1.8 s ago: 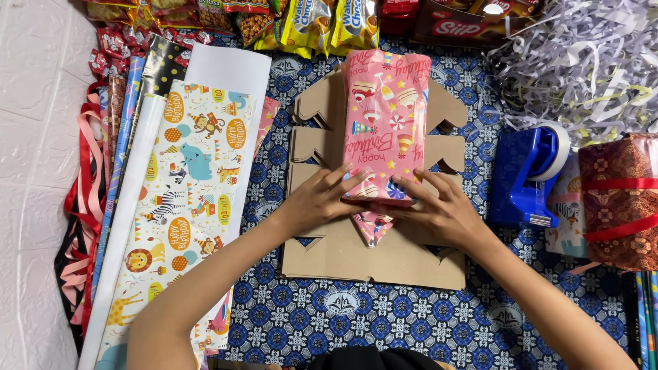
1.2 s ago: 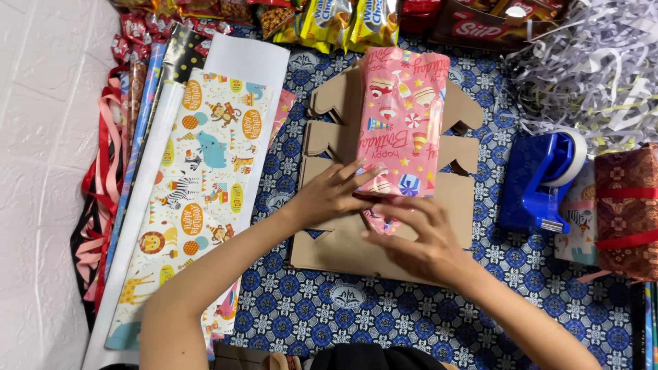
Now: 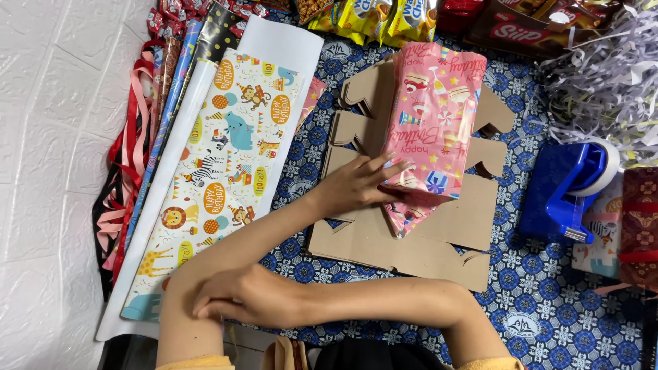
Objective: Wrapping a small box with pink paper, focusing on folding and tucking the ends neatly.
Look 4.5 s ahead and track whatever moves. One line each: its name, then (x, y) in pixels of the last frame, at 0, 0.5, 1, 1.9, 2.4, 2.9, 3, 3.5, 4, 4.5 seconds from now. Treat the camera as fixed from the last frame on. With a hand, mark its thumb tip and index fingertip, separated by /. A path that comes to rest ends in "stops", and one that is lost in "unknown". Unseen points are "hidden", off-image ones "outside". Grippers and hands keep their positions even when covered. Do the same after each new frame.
left hand: (386, 190)/(405, 195) (387, 193)/(405, 195) (385, 189)/(406, 196) (391, 202)/(399, 199) (393, 202)/(401, 200) (394, 202)/(408, 202) (394, 195)/(404, 199) (390, 187)/(412, 199) (390, 189)/(416, 199) (393, 201)/(400, 201)
right hand: (204, 314)/(195, 315) (247, 363)/(202, 350) (225, 328)/(199, 304) outside (522, 202)/(503, 182) (460, 197)/(443, 171) (458, 197)/(443, 170) (453, 198)/(433, 175) (444, 198)/(429, 181) (433, 202)/(423, 202)

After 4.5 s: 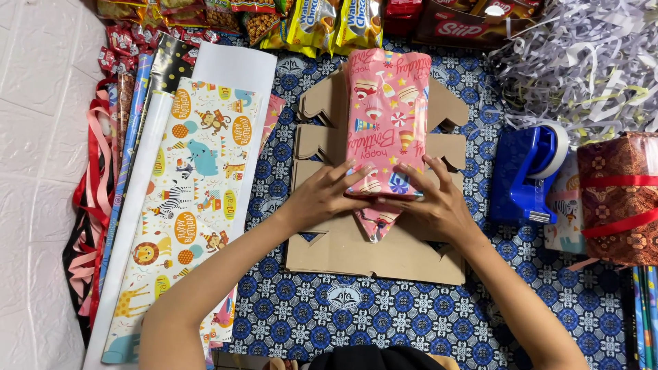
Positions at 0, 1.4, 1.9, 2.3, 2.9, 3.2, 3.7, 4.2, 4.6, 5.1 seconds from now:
left hand: (360, 207)/(367, 205) (515, 303)/(562, 366) unknown
right hand: (398, 202)/(389, 203) (399, 214)/(398, 207) (398, 213)/(398, 208) (401, 216)/(395, 208) (399, 213)/(391, 205) (404, 209)/(391, 205) (407, 198)/(391, 196) (414, 200)/(398, 199) (413, 199)/(404, 194) (411, 193)/(394, 198)

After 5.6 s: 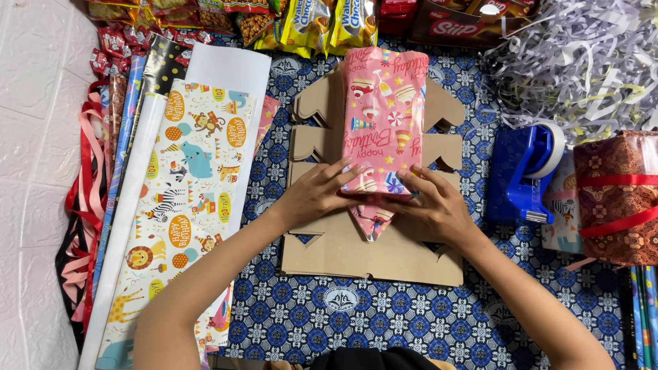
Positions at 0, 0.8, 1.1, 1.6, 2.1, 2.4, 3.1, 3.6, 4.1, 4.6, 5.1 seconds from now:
left hand: (351, 204)/(366, 203) (350, 208)/(359, 200) (352, 207)/(360, 200) (354, 210)/(359, 203) (352, 204)/(356, 199) (352, 204)/(355, 197) (357, 208)/(355, 200) (362, 204)/(354, 198) (360, 205)/(354, 198) stops
right hand: (403, 196)/(386, 204) (399, 213)/(392, 207) (389, 219)/(390, 205) (394, 214)/(394, 206) (399, 212)/(397, 206) (399, 210)/(397, 207) (395, 214)/(396, 207) (390, 208)/(398, 200) (393, 203)/(401, 203) stops

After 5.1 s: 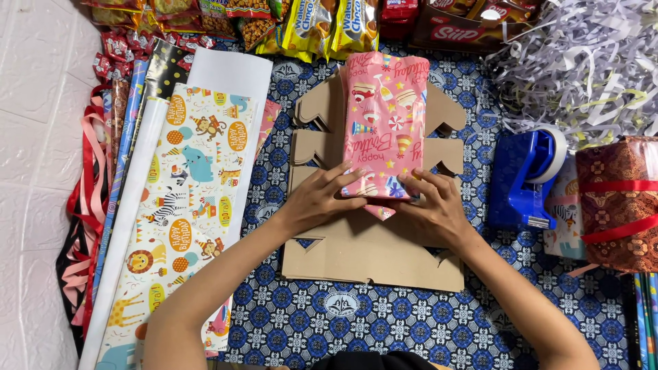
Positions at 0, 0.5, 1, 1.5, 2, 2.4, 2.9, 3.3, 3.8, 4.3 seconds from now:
left hand: (357, 202)/(359, 198) (354, 197)/(355, 196) (349, 192)/(359, 202) (347, 192)/(357, 193) (356, 194)/(362, 187) (363, 199)/(371, 187) (360, 198)/(373, 193) (359, 198)/(374, 200) (361, 199)/(378, 202) (362, 198)/(380, 202)

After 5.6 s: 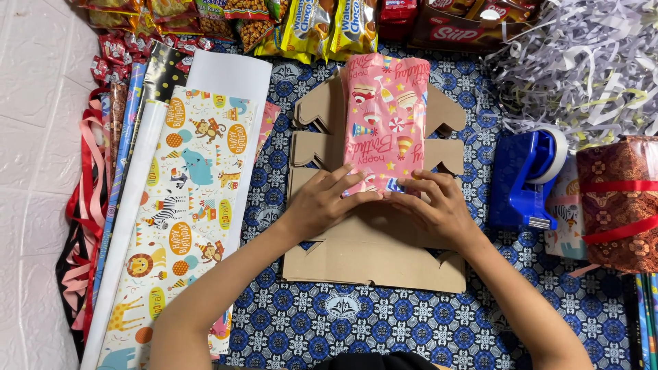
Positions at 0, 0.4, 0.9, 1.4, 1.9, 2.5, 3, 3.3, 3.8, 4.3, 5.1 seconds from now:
piece of clear tape: hidden hidden hidden hidden hidden hidden (538, 197) (544, 206) (526, 238) (524, 234) hidden
left hand: (358, 199)/(380, 194) (348, 201)/(376, 194) (355, 200)/(376, 193) (362, 224)/(379, 198) (357, 224)/(378, 197) (356, 226)/(378, 194) (356, 227)/(377, 196) (353, 228)/(377, 196) (352, 228)/(376, 196) (354, 225)/(377, 198) (348, 214)/(373, 198)
right hand: (396, 202)/(390, 196) (410, 204)/(392, 193) (407, 207)/(392, 193) (400, 208)/(393, 194) (401, 211)/(392, 193) (570, 222)/(568, 206) (545, 205)/(534, 211) (555, 203)/(542, 210) (534, 240)/(524, 246) (519, 243)/(513, 244) (390, 207)/(387, 201)

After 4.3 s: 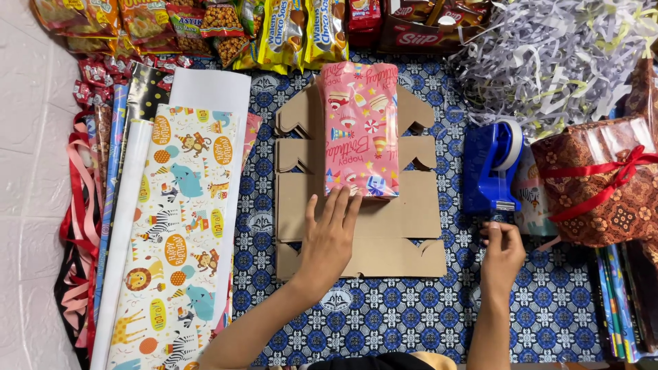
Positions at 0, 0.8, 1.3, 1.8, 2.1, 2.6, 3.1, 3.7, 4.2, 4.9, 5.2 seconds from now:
left hand: (341, 223)/(360, 196) (335, 213)/(356, 196) (334, 212)/(356, 196) (334, 213)/(356, 196) (336, 215)/(355, 196) (335, 213)/(355, 197) (335, 211)/(356, 197) (335, 211)/(356, 197) (332, 210)/(355, 198) (328, 191)/(321, 160) (338, 195)/(324, 165)
right hand: (493, 226)/(488, 227) (372, 204)/(369, 198) (369, 202)/(367, 196) (366, 201)/(365, 194) (366, 202)/(366, 194) (365, 201)/(365, 193) (367, 200)/(367, 186) (368, 200)/(380, 192) (365, 200)/(367, 189) (403, 184)/(405, 156) (405, 195)/(402, 165)

